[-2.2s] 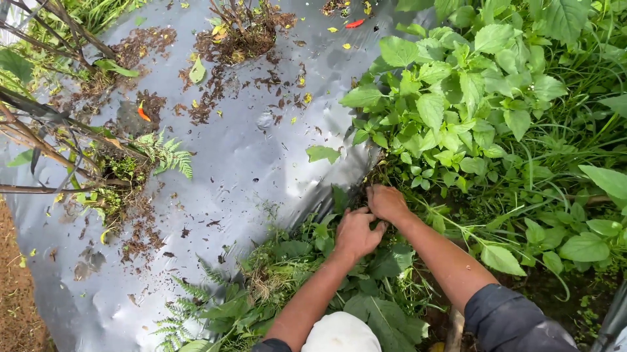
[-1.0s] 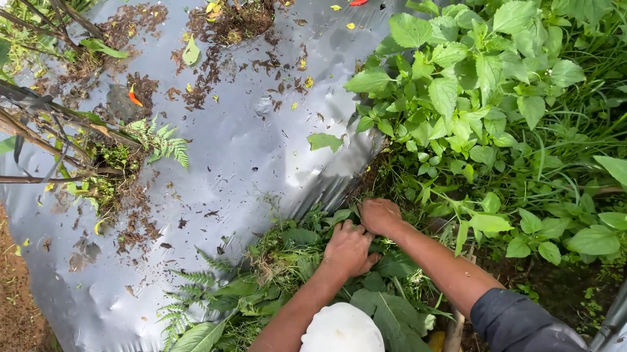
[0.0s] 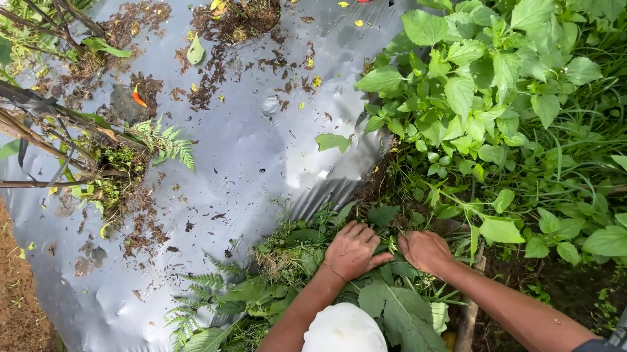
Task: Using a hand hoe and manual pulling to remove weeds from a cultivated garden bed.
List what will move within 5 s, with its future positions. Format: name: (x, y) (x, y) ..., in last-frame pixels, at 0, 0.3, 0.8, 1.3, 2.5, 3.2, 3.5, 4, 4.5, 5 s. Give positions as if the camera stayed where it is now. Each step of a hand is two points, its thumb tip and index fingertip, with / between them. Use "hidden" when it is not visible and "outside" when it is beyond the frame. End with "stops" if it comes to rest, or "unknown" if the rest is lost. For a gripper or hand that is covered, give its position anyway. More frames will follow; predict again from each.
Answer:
pile of pulled weeds: (333, 279) (334, 275) (334, 275) (337, 271) stops
right hand: (401, 241)/(412, 259) (429, 224)/(424, 232) (359, 212)/(364, 212) (400, 211)/(394, 198) (388, 162)/(409, 171) (383, 208)/(390, 196) (381, 176)/(389, 175) (409, 178)/(391, 171) (380, 214)/(379, 214) (384, 198)/(400, 181)

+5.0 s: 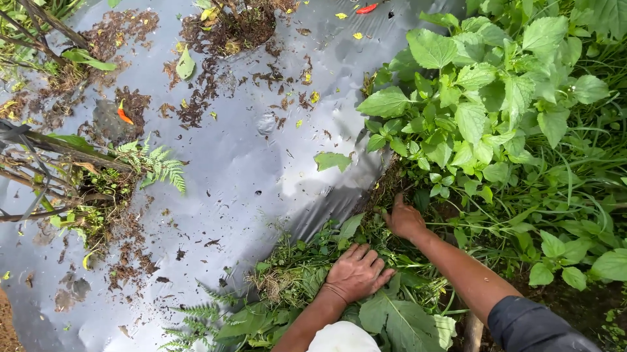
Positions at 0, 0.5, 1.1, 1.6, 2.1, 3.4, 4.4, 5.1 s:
long-stemmed weed with pale leaves: (505, 225) (511, 226) (523, 224) (523, 224) (523, 224) (523, 224) hidden hidden
thin leafy weed sprig: hidden (446, 242) (460, 194) (460, 194) (460, 194) (460, 194) (457, 182) (445, 200)
right hand: (383, 215)/(399, 196) (423, 242)/(429, 238) (392, 229)/(391, 224) (407, 220)/(395, 208) (389, 202)/(404, 193) (405, 210)/(415, 183) (415, 226)/(438, 219) (420, 280)/(423, 258)

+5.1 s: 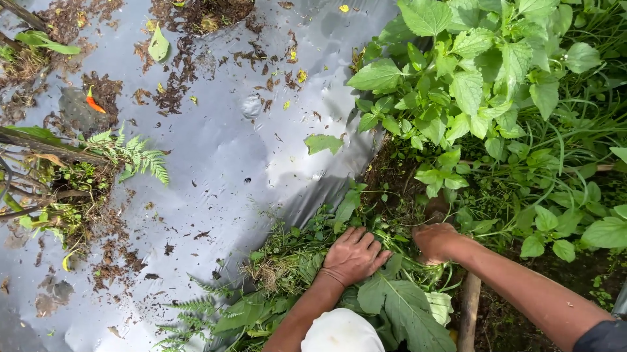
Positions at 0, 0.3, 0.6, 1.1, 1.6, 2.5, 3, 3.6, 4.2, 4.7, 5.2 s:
dry woody stalk with roots: (529, 166) (529, 166) (529, 166) (529, 166) (529, 166) (529, 166) (552, 161) (511, 180) (538, 174) (462, 183) (455, 202)
pile of pulled weeds: (333, 279) (333, 278) (339, 279) (340, 275) (341, 273) (341, 274) (341, 271) (342, 269) (344, 273) (350, 279) (348, 272)
thin leafy weed sprig: (441, 178) (436, 203) (451, 188) (467, 180) (461, 183) (461, 183) (461, 183) (461, 183) (461, 183) hidden hidden
left hand: (390, 252)/(373, 249) (390, 253)/(375, 246) (393, 251)/(390, 218) (390, 248)/(378, 219) (390, 250)/(379, 228) (389, 253)/(378, 232) (390, 253)/(379, 232) (391, 250)/(379, 231) (390, 252)/(379, 233) (392, 254)/(382, 229) (380, 239)/(382, 215)
right hand: (416, 261)/(418, 239) (415, 251)/(419, 249) (386, 229)/(378, 216) (391, 238)/(380, 211) (435, 246)/(406, 225) (412, 222)/(412, 234) (432, 180)/(421, 159) (381, 222)/(385, 226) (470, 208)/(452, 192) (389, 200)/(383, 194) (406, 219)/(414, 205)

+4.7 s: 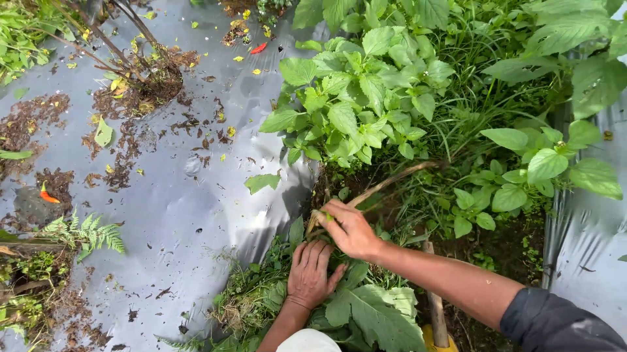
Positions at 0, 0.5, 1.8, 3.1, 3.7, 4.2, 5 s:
wooden-handled hand hoe: (434, 301) (434, 301) (434, 261) (485, 237) (476, 233) (495, 211) (483, 211)
dry woody stalk with roots: (377, 188) (385, 205) (293, 227) (305, 199) stops
pile of pulled weeds: (313, 298) (315, 293) (333, 298) (336, 289) (366, 275) stops
small broadleaf weed: (472, 212) (472, 212) (472, 212) (472, 212) (472, 212) (472, 212) (427, 212)
left hand: (343, 264)/(329, 244) (335, 255)/(331, 233) (344, 245)/(341, 232) (419, 287)/(404, 278) (464, 256)/(470, 238) (464, 254)/(478, 233) (425, 236)/(412, 243)
right hand: (325, 216)/(324, 213) (351, 230)/(357, 216) (424, 275)/(435, 266) (466, 268)/(475, 272) (460, 260)/(473, 262) (472, 243)/(480, 247) (470, 241)/(481, 244)

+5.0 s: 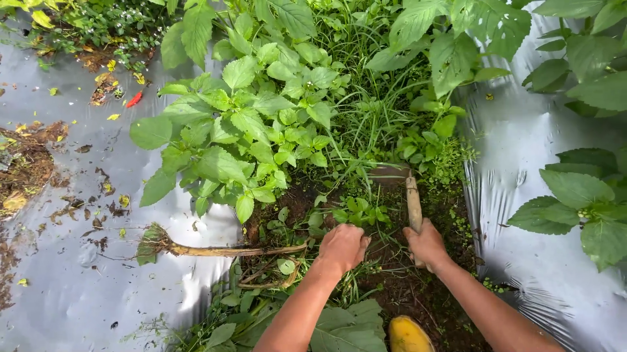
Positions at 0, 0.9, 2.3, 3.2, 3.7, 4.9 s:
wooden-handled hand hoe: (412, 194) (427, 206) (410, 224) (422, 225) (385, 266) (414, 242)
small broadleaf weed: (361, 212) (355, 227) (341, 218) (334, 213) hidden hidden
left hand: (364, 237)/(355, 247) (351, 253)/(344, 254) (347, 240)/(337, 249) (347, 231)/(334, 246) (334, 238)/(324, 246) (353, 271)/(351, 259)
right hand: (406, 228)/(419, 226) (411, 248)/(418, 246) (409, 266)/(418, 255) (408, 272)/(413, 265) (389, 317)/(399, 298) (405, 292)/(412, 286)

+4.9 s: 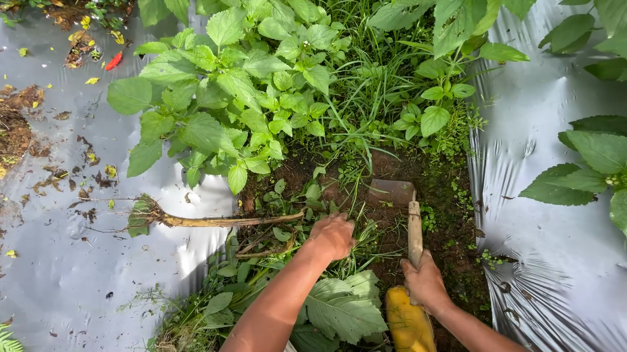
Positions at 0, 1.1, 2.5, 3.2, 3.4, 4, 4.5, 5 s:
wooden-handled hand hoe: (413, 215) (409, 162) (405, 170) (392, 171) (404, 158) (391, 156) (396, 145) (388, 139)
left hand: (351, 245)/(349, 233) (332, 219)/(329, 204) (366, 225)/(374, 210) (331, 196)/(331, 210) (311, 205)/(311, 215) (330, 217)/(326, 215) (337, 212)/(333, 199) (340, 214)/(337, 200)
right hand: (404, 265)/(410, 259) (391, 203)/(400, 201) (398, 209)/(410, 206) (391, 209)/(403, 204) (393, 196)/(404, 193) (381, 196)/(391, 194) (380, 190)/(391, 187) (377, 183)/(388, 179)

